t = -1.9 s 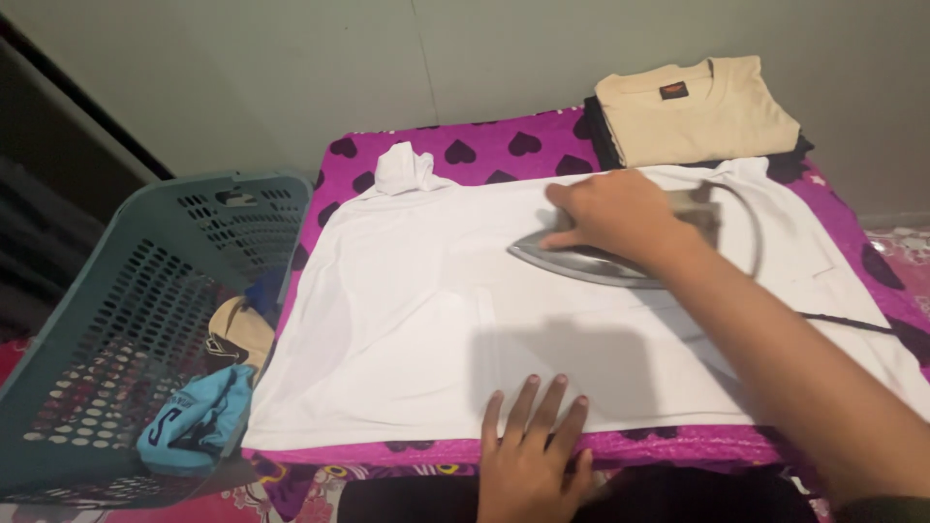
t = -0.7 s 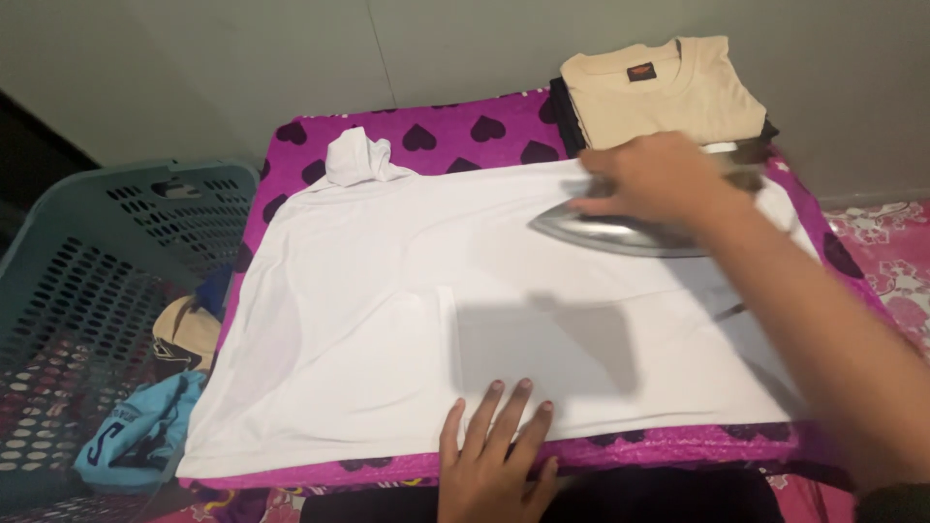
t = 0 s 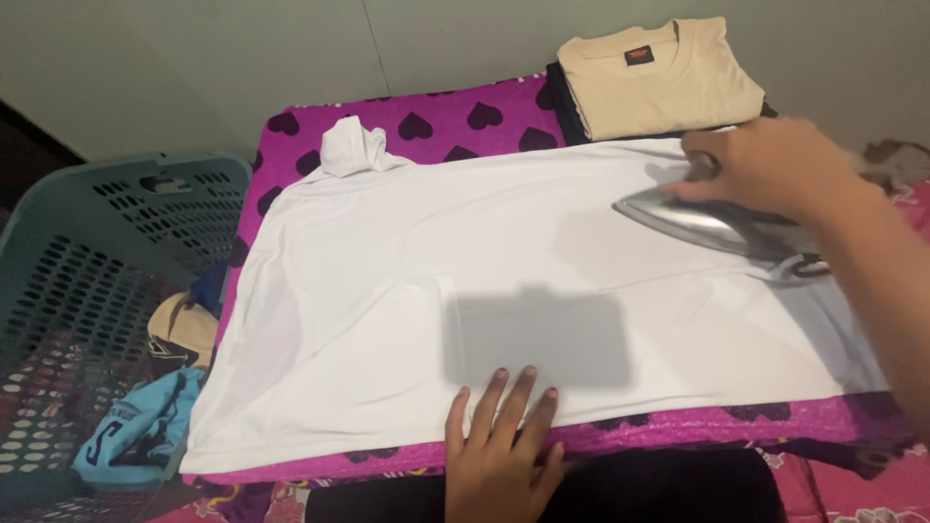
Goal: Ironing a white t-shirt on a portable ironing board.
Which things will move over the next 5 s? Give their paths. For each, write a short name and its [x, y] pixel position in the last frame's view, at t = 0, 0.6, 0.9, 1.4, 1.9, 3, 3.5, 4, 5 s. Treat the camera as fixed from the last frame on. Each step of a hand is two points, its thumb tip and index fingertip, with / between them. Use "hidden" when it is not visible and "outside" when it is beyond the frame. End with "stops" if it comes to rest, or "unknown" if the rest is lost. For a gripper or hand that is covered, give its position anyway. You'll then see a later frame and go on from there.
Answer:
metal clothes iron: [741, 221] [618, 230] [541, 202] [443, 231] [385, 226] [331, 238] [321, 247] [369, 256] [336, 248]
white t-shirt: [523, 298] [523, 298] [523, 298] [508, 301] [457, 311] [439, 305] [436, 296] [434, 306] [439, 297]
left hand: [558, 446]/[548, 394] [539, 462]/[537, 403] [315, 249]/[309, 213] [258, 214]/[243, 218] [238, 261]/[213, 228] [238, 289]/[227, 241] [239, 274]/[231, 240] [241, 276]/[237, 241] [241, 261]/[231, 234]
right hand: [671, 197]/[697, 156] [540, 223]/[556, 180] [464, 204]/[484, 165] [369, 239]/[388, 201] [308, 225]/[325, 191] [255, 238]/[270, 201] [243, 254]/[255, 220] [292, 282]/[312, 249] [258, 252]/[270, 220]

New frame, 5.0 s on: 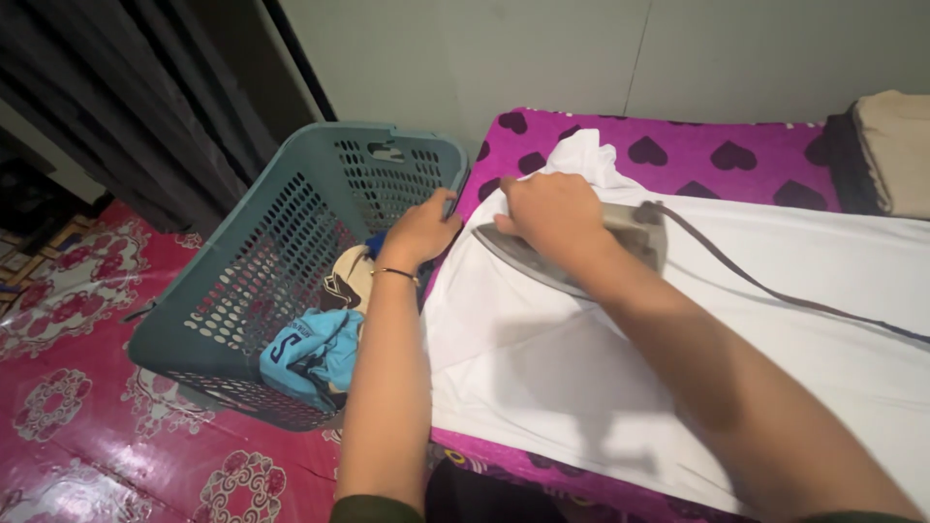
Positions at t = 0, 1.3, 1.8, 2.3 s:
metal clothes iron: [573, 247] [681, 256] [645, 224] [702, 223]
white t-shirt: [690, 337] [663, 339] [648, 338] [662, 340]
left hand: [463, 227]/[460, 200] [542, 155]/[524, 149] [531, 143]/[514, 139] [529, 146]/[513, 142]
right hand: [502, 226]/[521, 201] [595, 226]/[624, 203] [577, 190]/[606, 166] [629, 194]/[661, 166]

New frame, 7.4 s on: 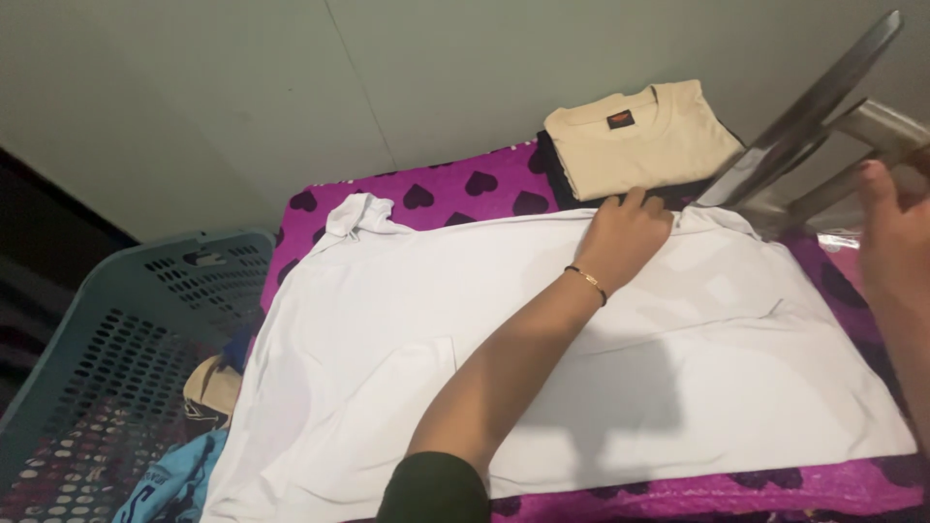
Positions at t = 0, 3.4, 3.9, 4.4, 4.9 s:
white t-shirt: [559, 363] [539, 362] [499, 379] stops
left hand: [651, 226]/[653, 221] [265, 362]/[271, 346] [260, 361]/[267, 345] [269, 352]/[282, 337] [271, 345]/[277, 340]

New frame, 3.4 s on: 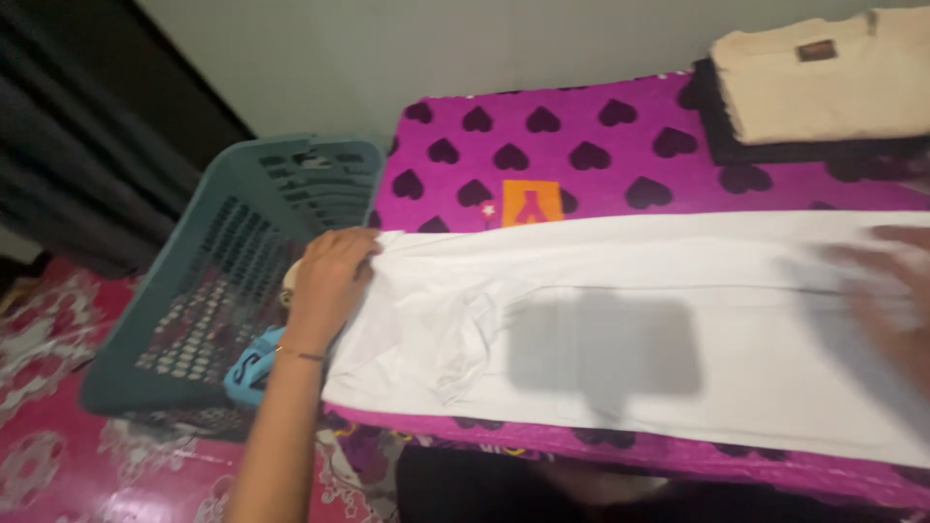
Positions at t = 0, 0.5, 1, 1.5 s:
white t-shirt: [647, 323] [608, 331] stops

